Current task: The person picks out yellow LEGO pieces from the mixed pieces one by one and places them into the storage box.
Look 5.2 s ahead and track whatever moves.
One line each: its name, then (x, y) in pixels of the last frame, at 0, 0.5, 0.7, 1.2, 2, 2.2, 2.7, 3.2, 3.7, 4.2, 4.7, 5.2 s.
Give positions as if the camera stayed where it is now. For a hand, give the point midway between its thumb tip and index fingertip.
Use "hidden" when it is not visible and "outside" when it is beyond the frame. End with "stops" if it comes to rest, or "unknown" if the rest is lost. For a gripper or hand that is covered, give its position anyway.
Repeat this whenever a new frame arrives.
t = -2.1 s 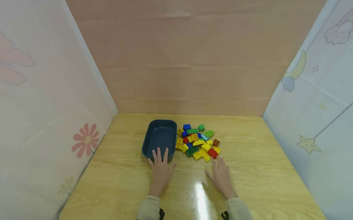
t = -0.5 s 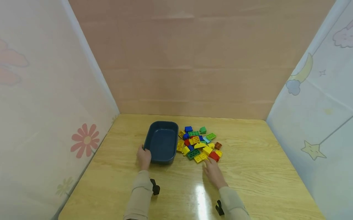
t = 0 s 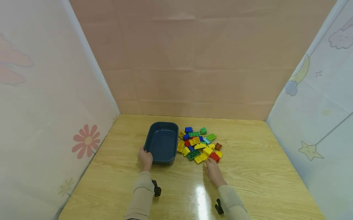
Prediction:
small yellow LEGO brick: (207, 161) (208, 161) (208, 160) (206, 156) (185, 141) (181, 142) (177, 144) (175, 144) (167, 150) (163, 155) (161, 157) (160, 158)
right hand: (208, 167) (210, 166) (212, 167) (209, 165) (188, 144) (184, 144) (180, 146) (177, 146) (169, 152) (165, 158) (163, 160) (162, 162)

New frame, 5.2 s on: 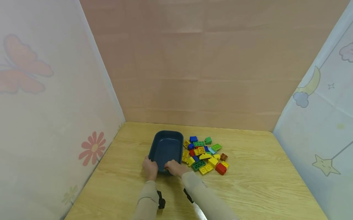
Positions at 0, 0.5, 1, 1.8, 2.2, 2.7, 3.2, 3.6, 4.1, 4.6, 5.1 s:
yellow rectangular LEGO brick: (213, 162) (213, 162) (213, 162) (213, 162) hidden hidden hidden hidden hidden (210, 158) (207, 154)
right hand: (167, 172) (167, 173) (174, 164) (202, 155) (209, 159) (213, 162) (213, 163) (215, 163) (214, 164) (214, 159) (212, 154)

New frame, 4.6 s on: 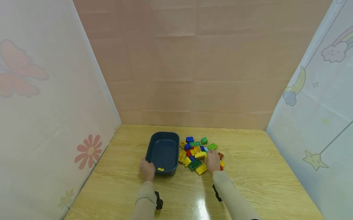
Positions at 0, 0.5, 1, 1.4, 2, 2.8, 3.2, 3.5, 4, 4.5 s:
yellow rectangular LEGO brick: (206, 157) (204, 153) (194, 148) (180, 149) (169, 161) (167, 166) stops
right hand: (210, 158) (208, 154) (197, 149) (183, 150) (170, 164) (169, 170) (168, 170) (168, 172) (167, 170) (173, 161)

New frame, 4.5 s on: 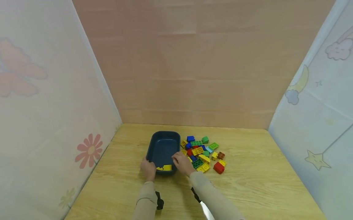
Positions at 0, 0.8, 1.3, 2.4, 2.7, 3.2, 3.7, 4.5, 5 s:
long curved yellow LEGO piece: (204, 158) (204, 158) (204, 158) (201, 158) (201, 158) (202, 157) (201, 154) (185, 147) (167, 154)
right hand: (174, 161) (194, 156) (205, 158) (208, 161) (208, 163) (209, 163) (208, 158) (190, 150) (173, 157)

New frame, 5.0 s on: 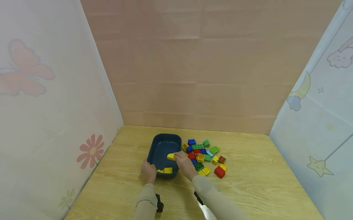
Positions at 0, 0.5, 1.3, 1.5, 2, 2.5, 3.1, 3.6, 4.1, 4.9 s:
long curved yellow LEGO piece: (172, 156) (163, 166) (161, 168) (160, 167) (159, 166) (161, 164) stops
right hand: (176, 160) (168, 169) (164, 172) (163, 172) (162, 170) (162, 173) (166, 170) (182, 165) (211, 158) (227, 166)

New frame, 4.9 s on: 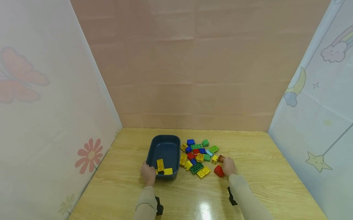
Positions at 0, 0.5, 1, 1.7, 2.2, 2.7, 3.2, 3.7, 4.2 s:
flat yellow LEGO piece: (223, 166) (223, 165) (223, 166) (222, 166) (223, 167) (220, 159) (205, 152) (186, 156) (168, 165)
right hand: (227, 164) (225, 166) (223, 167) (225, 167) (227, 170) (225, 163) (206, 155) (187, 158) (170, 171)

